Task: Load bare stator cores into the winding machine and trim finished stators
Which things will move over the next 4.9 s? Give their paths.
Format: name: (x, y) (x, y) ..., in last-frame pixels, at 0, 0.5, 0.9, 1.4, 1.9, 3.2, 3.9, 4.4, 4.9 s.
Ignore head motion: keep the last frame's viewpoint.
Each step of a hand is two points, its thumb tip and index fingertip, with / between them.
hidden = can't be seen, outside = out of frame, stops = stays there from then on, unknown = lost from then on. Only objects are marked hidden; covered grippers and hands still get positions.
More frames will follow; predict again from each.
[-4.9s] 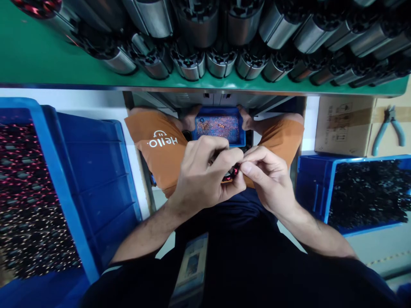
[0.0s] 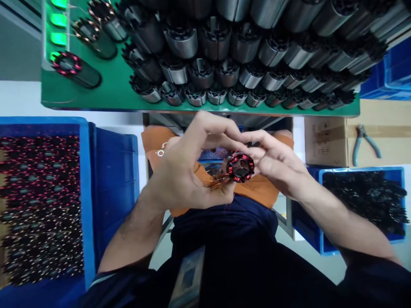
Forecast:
stator with red windings: (240, 167) (260, 155) (271, 153) (267, 161) (254, 167) (242, 166) (235, 165) (234, 172) (237, 181)
right hand: (257, 159)/(236, 138) (265, 164)/(258, 137) (278, 159)/(269, 135) (274, 161)/(257, 143) (260, 176)/(253, 142) (251, 180)/(260, 156) (248, 176)/(252, 170) (242, 172)/(241, 166) (248, 181)/(250, 175)

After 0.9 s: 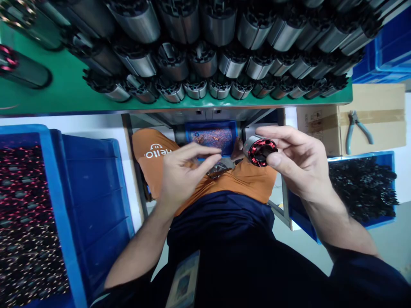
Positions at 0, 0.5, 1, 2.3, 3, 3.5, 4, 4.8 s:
stator with red windings: (260, 151) (257, 161) (245, 168) (231, 170) (225, 167) (224, 176) (228, 185) (249, 193)
left hand: (223, 157)/(224, 155) (225, 156)/(226, 158) (234, 163)/(233, 167) (237, 178)/(226, 138) (239, 169)/(228, 154) (235, 171)/(230, 160) (238, 180)/(239, 172) (257, 204)/(263, 196)
right hand: (268, 159)/(258, 131) (264, 160)/(246, 140) (251, 177)/(241, 139) (241, 183)/(250, 155) (237, 178)/(242, 171) (231, 173)/(230, 167) (238, 183)/(239, 176) (276, 210)/(274, 187)

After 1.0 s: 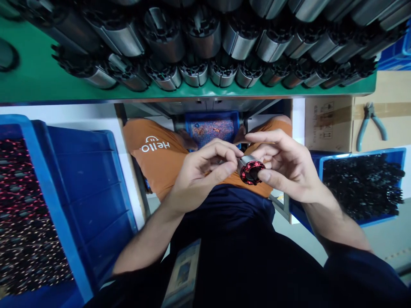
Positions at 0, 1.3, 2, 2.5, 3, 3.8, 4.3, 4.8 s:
stator with red windings: (250, 169) (235, 173) (228, 168) (227, 177) (231, 187) (254, 196) (247, 185) (250, 181)
left hand: (238, 165)/(237, 168) (242, 182)/(232, 140) (244, 173)/(233, 156) (240, 174)/(235, 163) (243, 183)/(244, 175) (263, 209)/(269, 200) (251, 189)/(261, 175) (250, 190)/(262, 194)
right hand: (257, 181)/(247, 138) (246, 189)/(257, 157) (242, 181)/(247, 173) (235, 176)/(234, 169) (242, 188)/(244, 179) (283, 217)/(284, 193) (260, 194)/(273, 199) (265, 197)/(261, 196)

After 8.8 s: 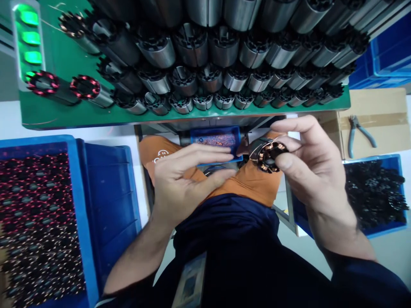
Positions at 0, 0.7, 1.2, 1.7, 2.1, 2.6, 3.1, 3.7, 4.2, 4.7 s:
stator with copper windings: (268, 156) (244, 173) (250, 172) (234, 182) (218, 174) (212, 176) (220, 181) (231, 179) (240, 193) (238, 180)
left hand: (235, 173)/(233, 163) (235, 173)/(237, 168) (227, 170)/(218, 160) (240, 188)/(247, 166) (236, 174)/(223, 159) (238, 180)/(219, 169) (234, 176)/(229, 165) (222, 165)/(240, 172) (247, 201)/(253, 185) (237, 192)/(251, 181)
right hand: (277, 162)/(277, 129) (247, 182)/(245, 145) (253, 178)/(250, 144) (241, 186)/(243, 172) (239, 192)/(243, 170) (232, 177)/(232, 167) (228, 178)/(228, 169) (248, 189)/(247, 186) (264, 206)/(261, 202) (247, 196)/(255, 196)

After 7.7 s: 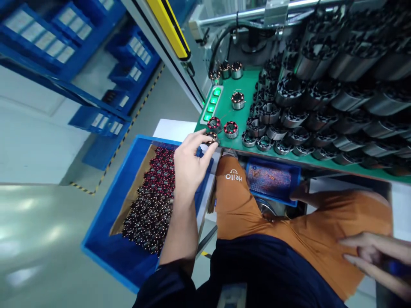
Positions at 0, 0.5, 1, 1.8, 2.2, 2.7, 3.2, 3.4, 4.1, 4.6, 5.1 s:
stator with copper windings: (211, 139) hidden hidden (233, 139) stops
stator with copper windings: (238, 100) (238, 100) (237, 82) (352, 223) (380, 222) (368, 236) (348, 236) (338, 231) (321, 237) (322, 219) (323, 222)
left hand: (215, 144)/(215, 142) (223, 109)/(221, 108) (247, 92)/(243, 92) (329, 232)/(356, 235) (301, 210)/(301, 209) (319, 206)/(318, 210) (309, 206)/(307, 209) (331, 254)/(326, 205) (327, 249)/(336, 227) (347, 243)/(334, 210) (345, 234)/(338, 211)

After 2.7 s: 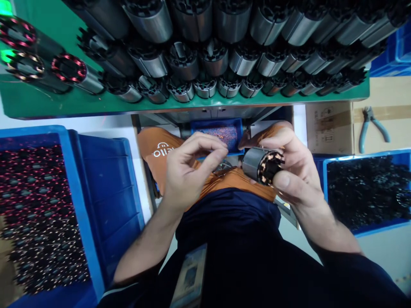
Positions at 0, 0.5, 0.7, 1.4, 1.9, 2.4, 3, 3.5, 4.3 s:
stator with copper windings: (264, 165) (253, 172) (245, 171) (234, 183) (230, 164) (235, 167) (236, 176) (249, 185) (249, 183)
left hand: (228, 152)/(229, 156) (224, 155)/(225, 159) (243, 194)/(228, 148) (242, 190)/(242, 168) (252, 179)/(239, 150) (254, 169)/(244, 150) (232, 153)/(245, 170) (257, 196)/(265, 177) (262, 188)/(267, 175)
right hand: (267, 181)/(257, 145) (255, 194)/(254, 152) (252, 190)/(252, 141) (261, 167)/(263, 165) (247, 177)/(251, 172) (242, 171)/(239, 155) (256, 186)/(253, 179) (266, 193)/(269, 180) (277, 207)/(291, 189)

